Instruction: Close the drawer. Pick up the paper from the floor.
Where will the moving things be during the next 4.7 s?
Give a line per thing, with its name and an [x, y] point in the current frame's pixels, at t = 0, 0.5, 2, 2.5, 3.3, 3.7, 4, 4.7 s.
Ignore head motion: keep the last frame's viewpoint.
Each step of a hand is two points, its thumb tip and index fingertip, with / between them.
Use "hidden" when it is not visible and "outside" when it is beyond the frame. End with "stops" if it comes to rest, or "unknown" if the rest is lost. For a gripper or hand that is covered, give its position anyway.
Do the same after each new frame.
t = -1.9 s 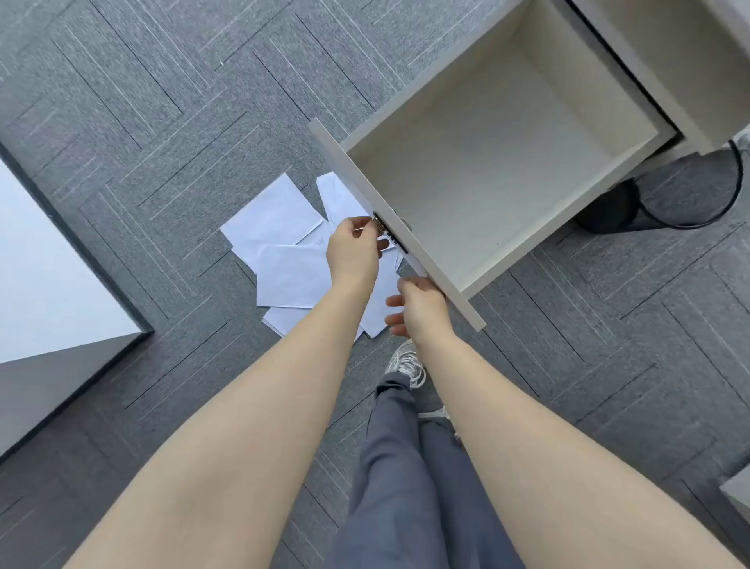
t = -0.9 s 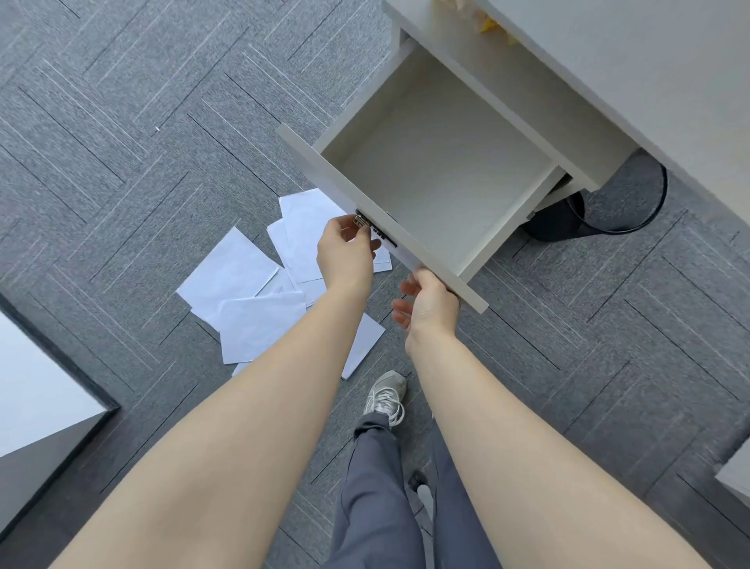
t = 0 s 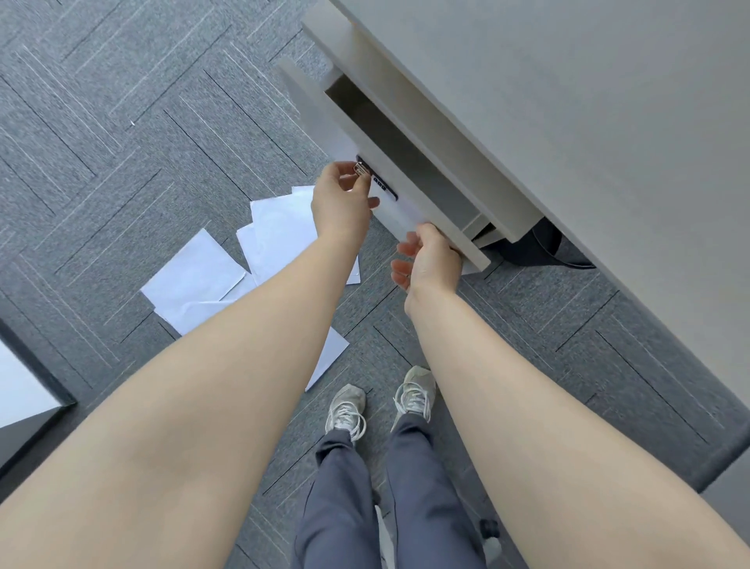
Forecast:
grey wooden drawer: [387, 164] [397, 155] [403, 156] [403, 156] [403, 156] [403, 156] [403, 156] hidden
small metal key: [361, 170] [379, 151] [389, 148] [391, 143] [387, 146] [387, 146] [387, 146] hidden
left hand: [364, 175]/[362, 171] [383, 159]/[381, 154] [391, 149]/[372, 149] [381, 146]/[374, 149] [352, 175]/[349, 183] [228, 286]/[244, 291] [152, 379]/[179, 381] [190, 413]/[192, 413]
right hand: [416, 235]/[408, 241] [434, 217]/[424, 224] [442, 210]/[421, 206] [444, 209]/[423, 207] [407, 211]/[391, 210] [266, 274]/[250, 278] [170, 357]/[166, 351] [211, 378]/[216, 367]

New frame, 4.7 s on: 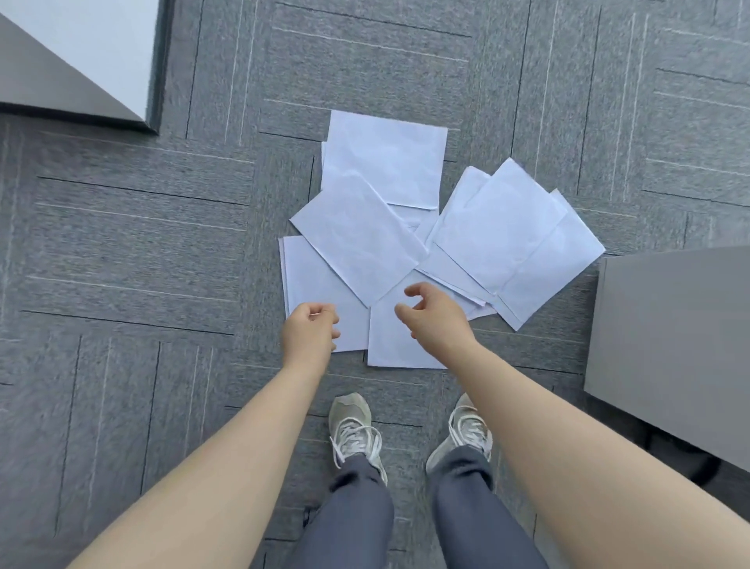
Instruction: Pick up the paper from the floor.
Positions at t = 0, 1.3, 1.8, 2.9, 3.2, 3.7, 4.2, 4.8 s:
white paper sheet: [359, 238] [365, 240] [428, 221] [483, 232] [474, 231] [415, 205] [401, 218] [403, 239]
white paper sheets: [500, 225] [500, 225] [500, 225] [523, 216] [520, 216] [453, 174] [434, 190] [420, 202]
white paper sheets: [551, 264] [551, 264] [551, 264] [551, 264] [551, 264] [551, 264] [539, 258] [473, 227]
left hand: [330, 306]/[333, 309] [343, 257]/[339, 259] [401, 230]/[401, 230] [458, 226]/[449, 219] [451, 227]/[441, 215] [391, 224]/[391, 212] [378, 237]/[377, 227] [382, 256]/[382, 247]
right hand: [401, 303]/[403, 290] [403, 238]/[415, 244] [457, 246]/[462, 252] [508, 257]/[520, 255] [490, 256]/[492, 252] [483, 258]/[489, 242] [476, 281]/[482, 251] [446, 254]/[447, 226]

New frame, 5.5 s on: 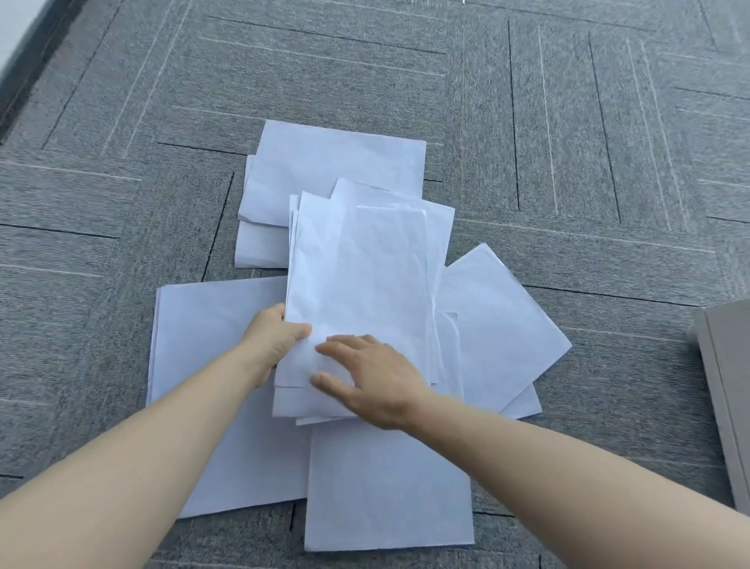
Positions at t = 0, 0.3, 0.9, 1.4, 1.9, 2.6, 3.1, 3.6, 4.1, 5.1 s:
white paper sheets: [357, 293] [323, 287] [287, 288] [305, 284] [305, 276] [310, 283] [309, 284] [313, 284] [299, 280] [314, 327]
white paper sheets: [389, 469] [389, 469] [411, 373] [442, 343] [432, 356] [420, 374] [427, 369] [423, 371] [439, 325] [396, 251]
left hand: [309, 333]/[311, 320] [276, 326]/[275, 315] [242, 330]/[241, 317] [255, 326]/[255, 311] [255, 320]/[256, 305] [259, 323]/[262, 308] [259, 323]/[258, 309] [261, 325]/[262, 310] [249, 320]/[250, 306] [290, 330]/[291, 312]
right hand: [317, 374]/[319, 344] [413, 321]/[414, 291] [467, 295]/[470, 300] [483, 311]/[536, 294] [475, 310]/[493, 317] [463, 320]/[469, 307] [501, 333]/[495, 327] [460, 338]/[493, 333] [500, 312]/[498, 302] [439, 275]/[451, 268]

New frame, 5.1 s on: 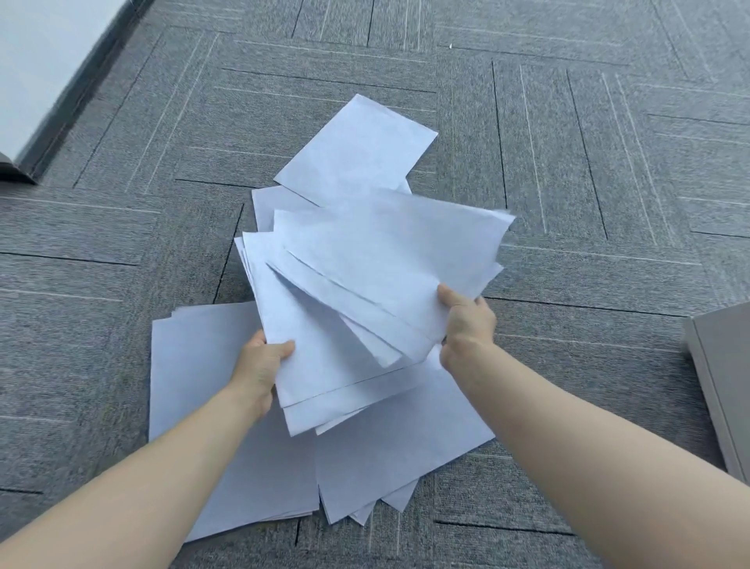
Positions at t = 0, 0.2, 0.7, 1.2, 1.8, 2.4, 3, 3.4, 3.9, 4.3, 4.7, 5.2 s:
white paper sheets: [316, 340] [307, 355] hidden hidden hidden hidden hidden hidden hidden hidden hidden hidden
white paper sheets: [393, 270] [376, 290] [345, 300] [329, 297] [407, 296] [435, 298] [441, 298] [452, 293] [456, 295] [462, 294] [450, 294] hidden
white paper sheet: [357, 152] [357, 152] [357, 152] [357, 152] [357, 152] [357, 152] [367, 151] [360, 207] [363, 222] [335, 205] [383, 239] [429, 275]
white paper sheets: [281, 205] [281, 205] [281, 205] [281, 205] [281, 205] [281, 205] [281, 205] [281, 205] [340, 220] [334, 211] [367, 243] [384, 274]
left hand: [295, 346]/[296, 329] [294, 330]/[300, 327] [299, 342]/[297, 326] [285, 334]/[284, 312] [306, 297]/[312, 298] [357, 234]/[357, 210] [341, 200]/[339, 203] [298, 270]/[299, 272] [307, 274]/[337, 243] [304, 252]/[308, 255] [383, 284]/[384, 290] [453, 352]/[444, 346]
right hand: [433, 291]/[444, 285] [399, 322]/[410, 318] [362, 355]/[361, 399] [404, 264]/[419, 278] [446, 311]/[443, 299] [472, 319]/[469, 308] [478, 321]/[475, 308] [483, 317]/[482, 304] [489, 315]/[489, 302] [494, 319]/[495, 307] [459, 318]/[458, 307] [443, 303]/[444, 308]

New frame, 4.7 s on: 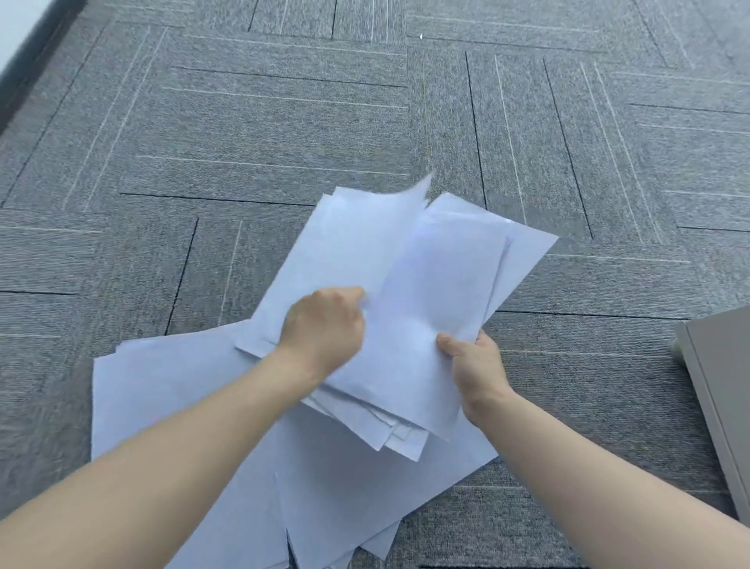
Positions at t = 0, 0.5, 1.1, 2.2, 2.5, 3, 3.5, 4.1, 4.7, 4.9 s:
white paper sheet: [346, 258] [401, 295] [413, 299] [425, 273] [426, 263] [421, 248] [469, 245] [466, 239] [460, 243] [462, 243]
white paper sheets: [322, 270] [347, 301] hidden hidden hidden hidden hidden hidden hidden hidden
stack of white paper: [182, 422] [182, 422] [182, 422] [187, 471] [184, 467] [231, 462] [334, 454] [332, 441] [333, 431] [334, 432]
white paper sheets: [363, 481] [363, 481] [363, 481] [363, 481] [363, 481] [363, 481] [363, 481] [420, 448] [407, 451] [409, 452]
left hand: [352, 307]/[353, 313] [431, 380]/[422, 371] [178, 420]/[154, 400] [142, 445]/[102, 456] [127, 442]/[116, 441] [226, 392]/[224, 376] [335, 369]/[322, 357] [311, 367]/[295, 371] [314, 366]/[276, 342] [319, 370]/[295, 357]
right hand: [439, 337]/[437, 324] [420, 323]/[422, 327] [438, 346]/[436, 330] [434, 325]/[447, 311] [436, 323]/[448, 309] [431, 311]/[431, 309] [465, 306]/[461, 304] [464, 304]/[463, 301] stops

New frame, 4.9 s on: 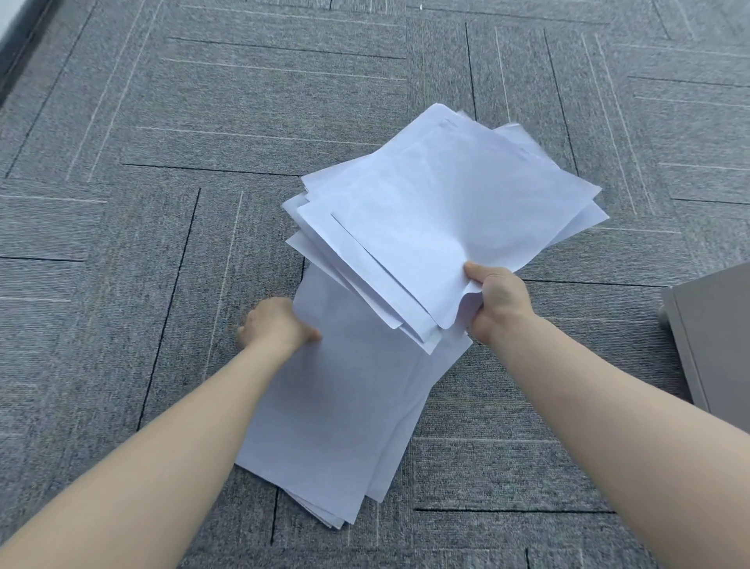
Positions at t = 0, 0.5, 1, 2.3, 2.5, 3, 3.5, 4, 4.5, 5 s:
white paper sheet: [457, 209] [450, 206] [450, 204] [451, 217] [405, 244] [409, 231] [396, 210] hidden hidden hidden
stack of white paper: [334, 393] [318, 384] [352, 406] [164, 364] [196, 350] [309, 312] [319, 301] [317, 231] [355, 64] hidden
left hand: [319, 333]/[296, 322] [298, 337]/[294, 323] [316, 344]/[313, 335] [110, 359]/[108, 341] [144, 339]/[143, 323] [249, 293]/[234, 270] [261, 297]/[255, 279] [272, 250]/[260, 230] [252, 101]/[245, 71] unknown
right hand: [454, 267]/[458, 266] [452, 267]/[457, 266] [452, 263]/[460, 265] [466, 275]/[472, 265] [439, 290]/[441, 278] [395, 301]/[388, 289] [381, 273]/[371, 287] [390, 246]/[392, 234] [496, 105]/[497, 126] unknown

